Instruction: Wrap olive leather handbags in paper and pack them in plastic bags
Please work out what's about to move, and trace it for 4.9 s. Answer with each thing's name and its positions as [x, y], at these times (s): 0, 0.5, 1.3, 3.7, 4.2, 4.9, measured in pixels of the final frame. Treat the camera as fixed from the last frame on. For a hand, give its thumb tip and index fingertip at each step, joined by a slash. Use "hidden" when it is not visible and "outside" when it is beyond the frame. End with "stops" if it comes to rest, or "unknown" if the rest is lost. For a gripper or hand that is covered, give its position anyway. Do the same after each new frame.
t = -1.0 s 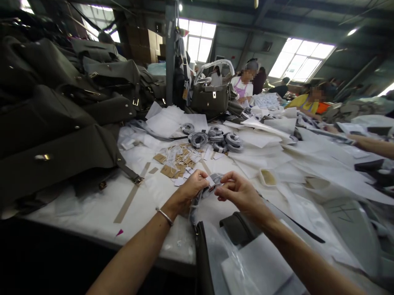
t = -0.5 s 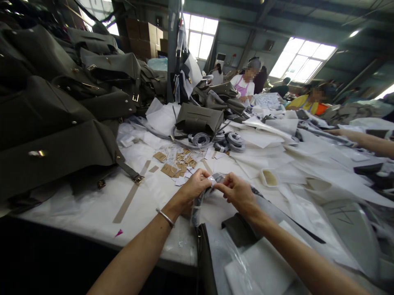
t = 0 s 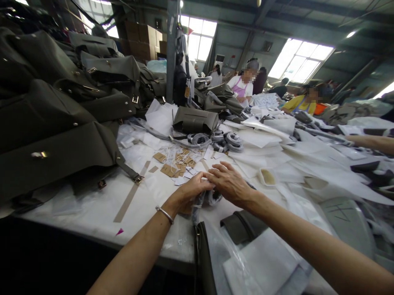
olive handbag wrapped in paper and plastic: [249, 254] [249, 254] [235, 233] hidden hidden hidden
olive leather handbag with gold clasp: [195, 121] [195, 121] [195, 121] [198, 121] [202, 119] [308, 217]
coiled wrapped strap: [211, 194] [216, 190] [213, 185] hidden hidden hidden
left hand: [212, 187]/[212, 179] [209, 184]/[207, 174] [213, 181]/[209, 181] [183, 118]/[183, 120] [189, 111]/[190, 114] [283, 176]/[285, 162]
right hand: [212, 182]/[205, 176] [234, 185]/[232, 182] [282, 265]/[262, 271] unknown

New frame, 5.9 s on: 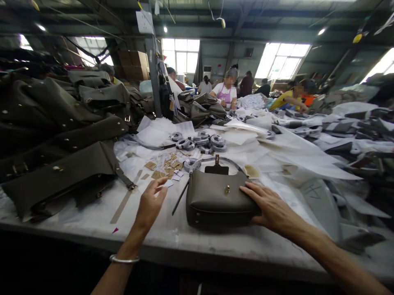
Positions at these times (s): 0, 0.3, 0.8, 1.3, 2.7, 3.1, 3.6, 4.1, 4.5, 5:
olive leather handbag with gold clasp: [222, 197] [222, 198] [216, 206] [223, 219] [221, 213] [225, 217] [226, 217] [227, 219] [230, 220] [231, 219]
left hand: [169, 187]/[169, 179] [199, 200]/[202, 187] [186, 225]/[202, 199] [202, 239]/[212, 224] [200, 166]/[199, 167] [194, 179]/[194, 174] [186, 177]/[188, 175] [187, 178]/[188, 175] [185, 166]/[184, 171] [183, 168]/[184, 171]
right hand: [254, 216]/[242, 187] [258, 217]/[244, 194] [238, 237]/[223, 203] [251, 241]/[229, 227] [239, 210]/[231, 195] [207, 174]/[201, 171] [230, 169]/[230, 171] [246, 186]/[249, 190] [243, 177]/[249, 182] [192, 171]/[190, 168]

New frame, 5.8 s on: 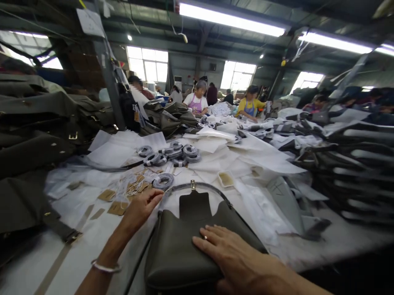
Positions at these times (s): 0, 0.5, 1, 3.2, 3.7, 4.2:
olive leather handbag with gold clasp: [197, 242] [193, 236] [194, 235] [198, 228] [199, 237] [200, 239]
white wrapping paper sheet: hidden hidden hidden [214, 144] [217, 207] [211, 226]
left hand: [162, 194]/[165, 195] [182, 258]/[200, 234] [204, 285]/[202, 246] unknown
right hand: outside/[194, 239] [224, 262]/[203, 230] [231, 251]/[211, 243] [216, 137]/[215, 138] [188, 265]/[187, 259] [220, 249]/[207, 236]

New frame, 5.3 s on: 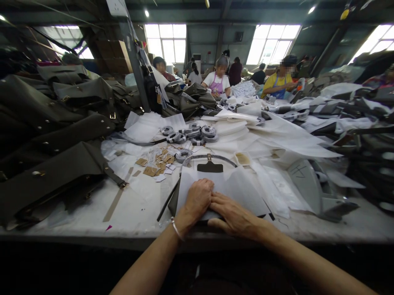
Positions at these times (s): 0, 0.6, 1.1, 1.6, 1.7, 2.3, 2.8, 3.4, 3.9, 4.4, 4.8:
white wrapping paper sheet: [219, 190] [217, 195] stops
left hand: [210, 188]/[211, 190] [211, 187]/[212, 185] [211, 184]/[209, 183] [211, 182]/[208, 185] [210, 181]/[207, 184] [209, 179]/[205, 182] [209, 181]/[204, 182] [208, 193]/[216, 201] [220, 216]/[223, 201] [223, 230]/[222, 205] [220, 227]/[221, 209]
right hand: [209, 215]/[203, 209] [215, 182]/[213, 184] [213, 185]/[211, 181] [216, 180]/[223, 183] [217, 179]/[224, 182] [217, 176]/[225, 167] [219, 176]/[214, 176] [214, 184]/[216, 183] [214, 182]/[214, 181] [214, 184]/[214, 182] [217, 202]/[212, 205]

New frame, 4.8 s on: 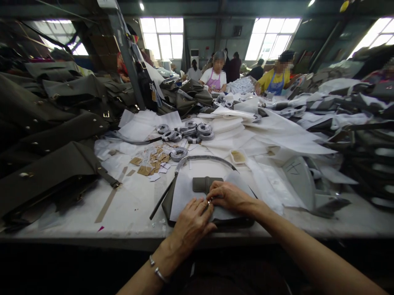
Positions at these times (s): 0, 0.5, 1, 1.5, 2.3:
left hand: [213, 226]/[214, 208] [210, 219]/[212, 205] [214, 213]/[217, 202] stops
right hand: [211, 201]/[206, 204] [209, 199]/[208, 197] [221, 188]/[222, 191] [240, 165]/[239, 156] [271, 178]/[273, 179]

